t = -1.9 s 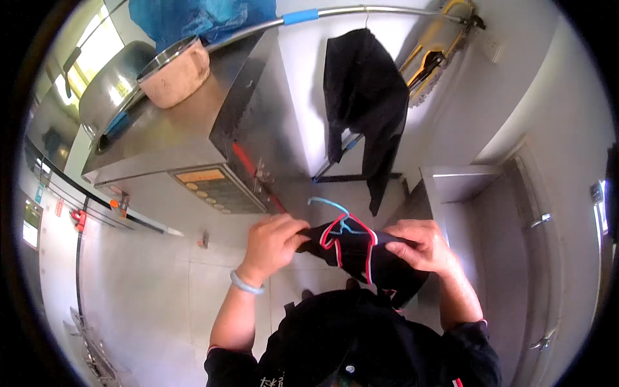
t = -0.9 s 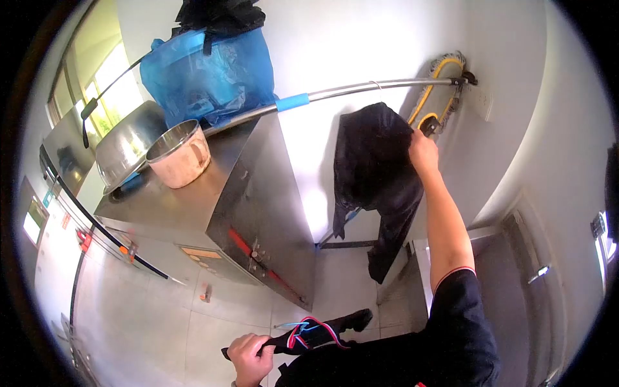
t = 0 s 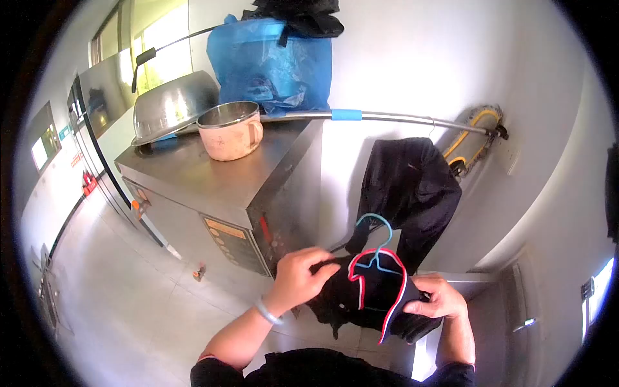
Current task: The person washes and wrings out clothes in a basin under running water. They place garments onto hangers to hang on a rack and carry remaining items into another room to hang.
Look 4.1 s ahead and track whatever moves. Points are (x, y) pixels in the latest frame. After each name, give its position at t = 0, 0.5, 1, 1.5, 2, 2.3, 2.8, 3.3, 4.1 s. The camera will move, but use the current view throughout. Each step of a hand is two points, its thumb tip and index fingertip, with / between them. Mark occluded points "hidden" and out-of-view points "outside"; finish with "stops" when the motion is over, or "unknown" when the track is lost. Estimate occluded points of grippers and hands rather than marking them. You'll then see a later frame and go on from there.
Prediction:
black polo shirt with red trim on blue hanger: (372, 298) (380, 230) (360, 203) (356, 205) (351, 201) (351, 201) hidden hidden hidden
left hand: (337, 266)/(331, 260) (294, 334)/(294, 323) (240, 361)/(233, 353) (225, 355)/(220, 346) (234, 350)/(237, 344) (271, 377)/(276, 370) outside unknown
right hand: (406, 305)/(405, 295) (403, 196)/(402, 201) (360, 174)/(358, 174) (362, 230)/(371, 220) outside outside unknown

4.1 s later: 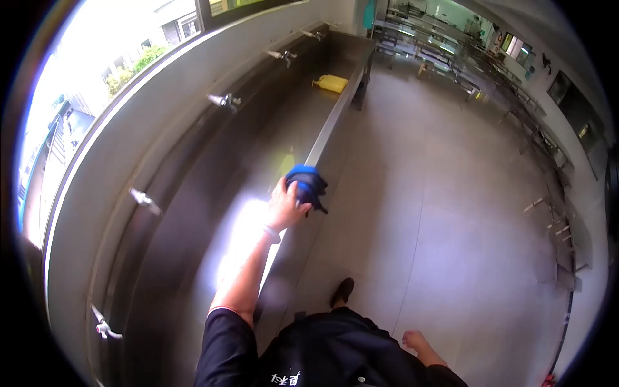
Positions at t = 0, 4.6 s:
left hand: (308, 206)/(295, 179) (507, 100)/(505, 100)
right hand: (402, 335)/(401, 337) (524, 121)/(524, 122)

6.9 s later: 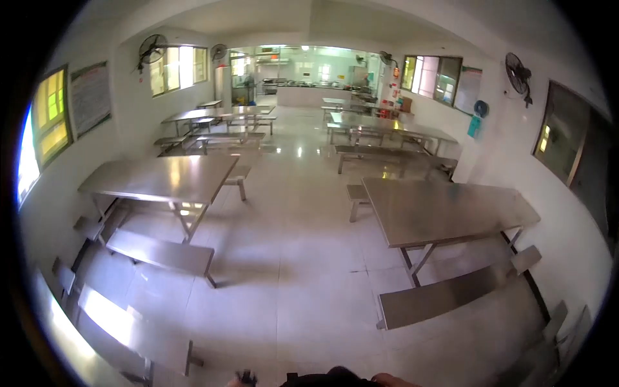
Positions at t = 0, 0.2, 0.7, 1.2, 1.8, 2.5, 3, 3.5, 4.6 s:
blue and dark gray towel: (247, 378) (263, 284) hidden hidden hidden (282, 126) (287, 124) (285, 118) hidden
left hand: (256, 384)/(248, 380) (264, 293)/(255, 290) unknown
right hand: (370, 380)/(370, 380) (367, 345)/(366, 347) unknown

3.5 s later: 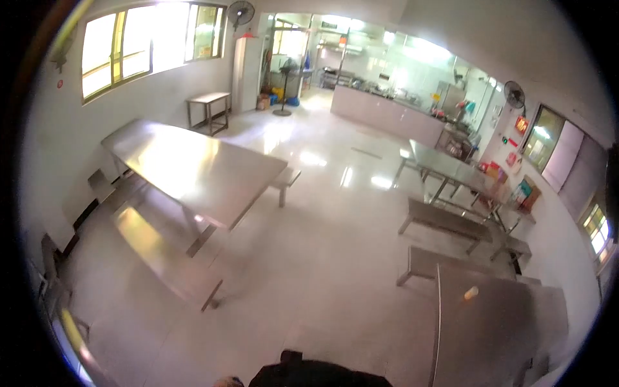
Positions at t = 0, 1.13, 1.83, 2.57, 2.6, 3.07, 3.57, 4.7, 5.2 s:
blue and dark gray towel: (236, 382) hidden (327, 148) (327, 111) (328, 109) hidden hidden hidden (324, 84)

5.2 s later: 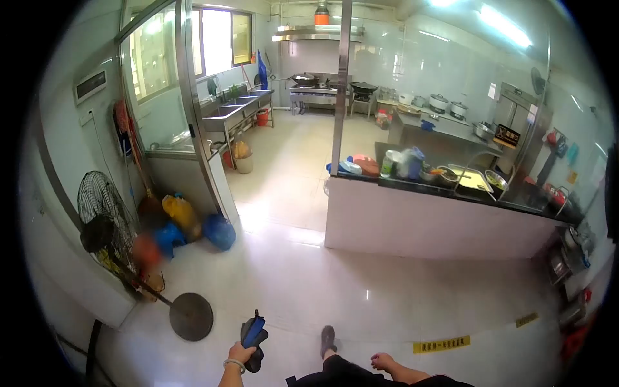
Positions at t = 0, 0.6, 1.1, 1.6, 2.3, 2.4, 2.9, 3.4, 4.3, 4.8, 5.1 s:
blue and dark gray towel: (253, 338) (232, 250) (226, 203) (263, 133) (276, 113) (278, 111) (293, 102) (305, 104) (309, 99) stops
left hand: (255, 349)/(243, 346) (251, 290)/(243, 300) (231, 199)/(227, 207) (262, 128)/(262, 134) (264, 114)/(266, 115) (266, 109)/(269, 111) (292, 101)/(294, 102) (296, 101)/(298, 101) (311, 100)/(313, 101) (310, 92)/(311, 91) (311, 90)/(312, 88)
right hand: (372, 358)/(370, 357) (326, 248)/(326, 249) (304, 218)/(305, 221) (272, 130)/(269, 135) (290, 109)/(293, 109) (291, 111)/(294, 111) (292, 103)/(294, 105) (317, 104)/(315, 106) (313, 98)/(316, 98) (317, 112)/(319, 111) (324, 112)/(326, 111)

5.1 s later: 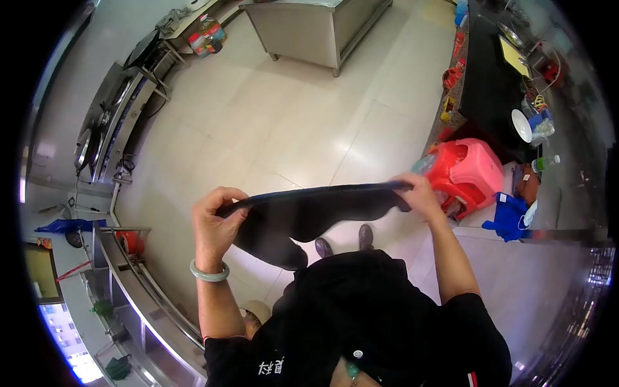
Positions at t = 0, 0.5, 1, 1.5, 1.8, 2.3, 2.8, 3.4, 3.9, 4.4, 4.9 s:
blue and dark gray towel: (309, 212) (305, 229) (205, 243) (164, 223) (139, 222) (112, 247) (94, 249) (105, 301) (110, 350) (117, 378) outside
left hand: (247, 213)/(244, 203) (260, 243)/(263, 236) (183, 266)/(182, 262) (153, 262)/(153, 260) (132, 255)/(134, 256) (103, 271)/(101, 272) (82, 263)/(80, 262) (91, 313)/(89, 313) (114, 359)/(116, 364) outside outside
right hand: (395, 190)/(391, 182) (372, 203)/(369, 196) (250, 192)/(245, 187) (179, 184)/(178, 182) (150, 185)/(149, 184) (122, 211)/(124, 211) (105, 232)/(106, 239) (112, 294)/(113, 296) (104, 350)/(104, 348) (111, 371)/(112, 374) outside

